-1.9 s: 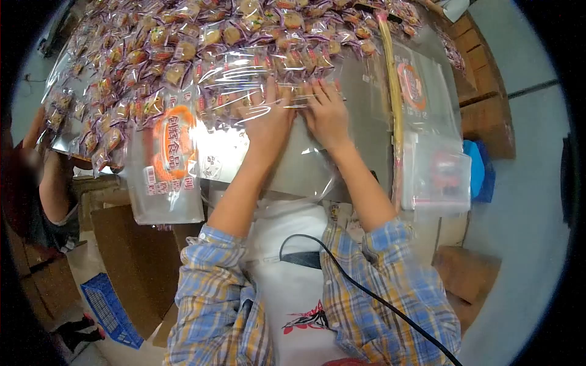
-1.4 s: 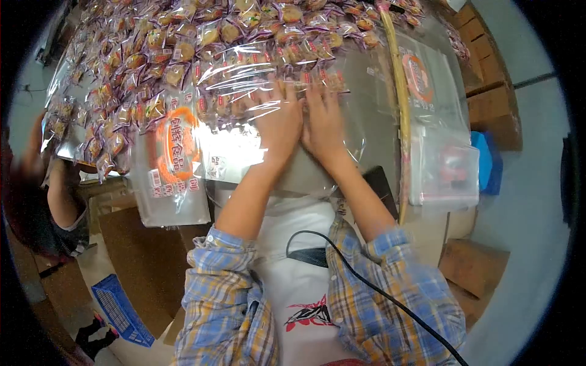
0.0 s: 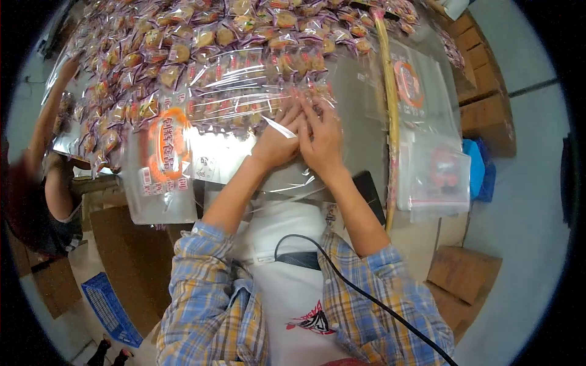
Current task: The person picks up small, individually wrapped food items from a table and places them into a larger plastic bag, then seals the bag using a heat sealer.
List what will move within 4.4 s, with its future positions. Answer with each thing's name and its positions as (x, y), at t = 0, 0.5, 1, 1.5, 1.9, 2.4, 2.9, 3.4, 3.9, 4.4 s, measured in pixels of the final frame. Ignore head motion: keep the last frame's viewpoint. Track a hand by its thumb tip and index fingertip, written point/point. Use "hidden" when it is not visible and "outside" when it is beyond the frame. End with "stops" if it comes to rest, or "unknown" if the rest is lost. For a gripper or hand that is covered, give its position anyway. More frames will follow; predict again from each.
left hand: (301, 137)/(313, 115) (254, 130)/(245, 111) (243, 127)/(241, 99) (241, 109)/(237, 87) (242, 114)/(237, 84) (229, 106)/(222, 80) (226, 113)/(224, 86) (243, 152)/(222, 139) (242, 157)/(220, 137) (268, 124)/(256, 93)
right hand: (302, 125)/(306, 102) (279, 134)/(275, 110) (266, 123)/(267, 98) (267, 101)/(265, 82) (254, 111)/(259, 86) (252, 96)/(245, 72) (256, 107)/(255, 79) (214, 121)/(204, 97) (221, 122)/(211, 98) (268, 116)/(264, 97)

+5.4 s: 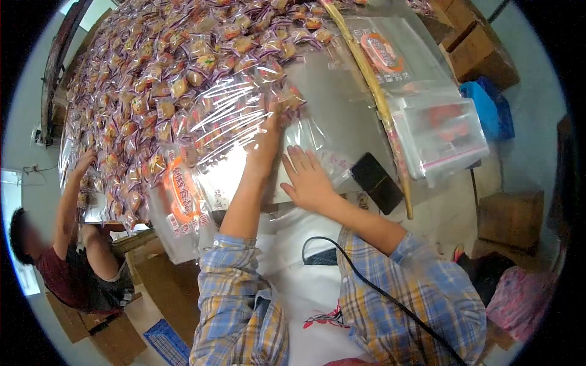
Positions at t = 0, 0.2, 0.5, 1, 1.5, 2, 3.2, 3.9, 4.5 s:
left hand: (284, 119)/(272, 95) (274, 111)/(256, 91) (271, 122)/(251, 103) (266, 125)/(254, 118) (243, 144)/(241, 121) (241, 139)/(237, 121) (263, 134)/(256, 109) (289, 122)/(291, 100) (298, 119)/(290, 102)
right hand: (283, 185)/(287, 157) (285, 188)/(287, 160) (285, 192)/(287, 164) (284, 203)/(287, 173) (258, 142)/(251, 119) (262, 122)/(251, 113) (288, 177)/(285, 154) (289, 186)/(287, 163) (292, 192)/(293, 173)

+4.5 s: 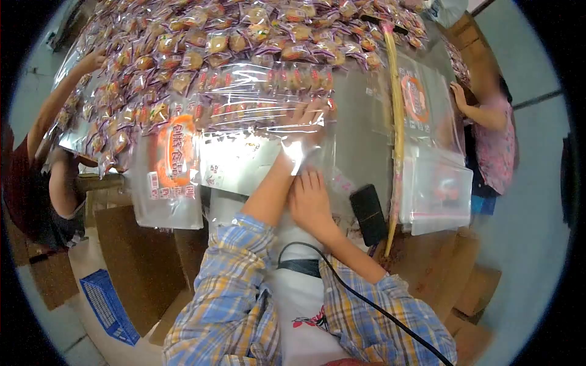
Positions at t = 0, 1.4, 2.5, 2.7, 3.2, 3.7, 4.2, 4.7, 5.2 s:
large clear plastic bag with rows of wrapped cakes: (266, 126) (264, 133) (269, 136) (267, 138) (268, 141) (270, 143) (274, 139) stops
left hand: (324, 128)/(324, 109) (212, 190)/(206, 177) (212, 193)/(206, 181) (210, 194)/(204, 183) (205, 213)/(194, 199) (308, 207)/(314, 186) (333, 145)/(341, 129) (317, 199)/(329, 183) (190, 227)/(186, 225)
right hand: (291, 195)/(298, 177) (285, 118)/(286, 93) (304, 122)/(302, 93) (309, 115)/(304, 93) (314, 180)/(320, 151) (345, 166)/(347, 158) (356, 175)/(355, 168) (361, 165)/(379, 126) (254, 53)/(295, 17)

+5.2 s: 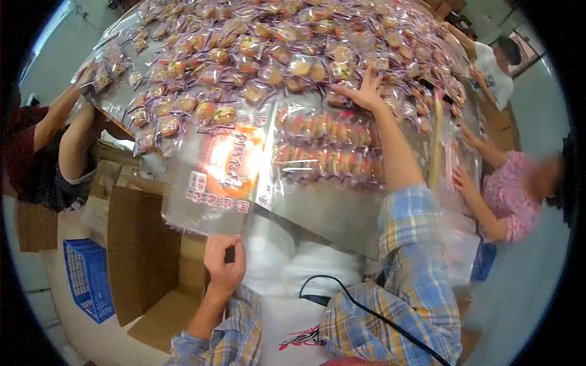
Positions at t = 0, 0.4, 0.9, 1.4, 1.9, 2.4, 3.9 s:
handful of purple-edged wrapped cakes: (344, 71) (345, 70) (348, 70) (360, 69) (371, 106) (331, 213) (284, 276)
left hand: (239, 243)/(238, 240) (247, 188)/(248, 177) (265, 215)/(268, 207) (256, 208)/(260, 204) (320, 134)/(308, 107) (336, 248)/(336, 181) (302, 296)/(290, 246)
right hand: (333, 90)/(373, 67) (335, 86)/(368, 64) (348, 85)/(366, 62) (358, 80)/(375, 62) (373, 122)/(402, 84) (312, 244)/(351, 188) (363, 101)/(386, 82)

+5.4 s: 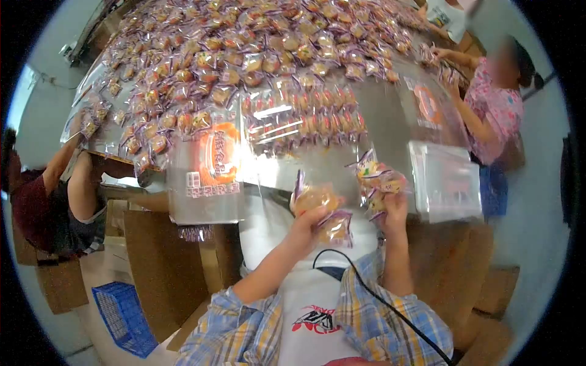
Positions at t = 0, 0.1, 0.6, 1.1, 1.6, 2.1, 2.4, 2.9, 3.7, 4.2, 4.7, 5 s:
handful of purple-edged wrapped cakes: (322, 212) (319, 210) (273, 201) (261, 196) (316, 204) (290, 170) (294, 163) (287, 165) (287, 190) (277, 172) (273, 164) (275, 160)
handful of purple-edged wrapped cakes: (379, 183) (383, 189) (350, 217) (347, 208) (379, 167) (370, 225) (340, 202) (325, 159) (333, 161) (340, 163) stops
left hand: (320, 205)/(330, 191) (316, 201)/(331, 197) (260, 195)/(274, 179) (235, 203)/(253, 161) (329, 216)/(312, 191) (305, 170)/(284, 160) (301, 172)/(275, 152) (294, 175)/(274, 149) (302, 200)/(277, 182) (277, 181)/(267, 177) (281, 179)/(263, 165) (274, 182)/(263, 164)
right hand: (390, 193)/(385, 170) (397, 206)/(389, 179) (358, 229)/(349, 209) (352, 214)/(349, 203) (378, 187)/(382, 164) (372, 247)/(377, 222) (346, 215)/(345, 199) (325, 180)/(324, 151) (293, 170)/(293, 157) (289, 174)/(292, 150) (289, 165)/(292, 147) (286, 162)/(291, 148)

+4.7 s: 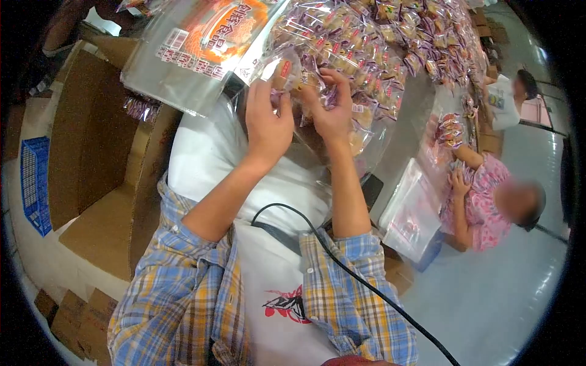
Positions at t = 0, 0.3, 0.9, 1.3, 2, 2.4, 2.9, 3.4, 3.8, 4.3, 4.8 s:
large clear plastic bag with rows of wrapped cakes: (326, 84) (326, 83) (326, 82) (326, 84) (327, 82) (328, 82) (328, 82) (332, 82) (332, 84) (338, 82) (346, 82)
handful of purple-edged wrapped cakes: (288, 75) (295, 71) (283, 79) (282, 84) (284, 87) (283, 81) (289, 88) (281, 83) (286, 77) (293, 80) (300, 82)
left hand: (285, 97)/(277, 66) (278, 95)/(282, 64) (268, 95)/(269, 82) (276, 109)/(285, 87) (286, 93)/(268, 64) (281, 94)/(273, 70) (266, 108)/(267, 87) (262, 96)/(243, 76) (245, 112)/(244, 83) (289, 139)/(305, 115) (288, 118)/(314, 91)
right hand: (305, 88)/(322, 72) (304, 82)/(318, 74) (293, 81)/(303, 72) (289, 78)/(309, 67) (292, 112)/(317, 82) (328, 103)/(334, 101) (294, 110)/(319, 89) (284, 106)/(295, 79) (263, 88)/(285, 65) (288, 106)/(316, 86) (300, 115)/(317, 91)

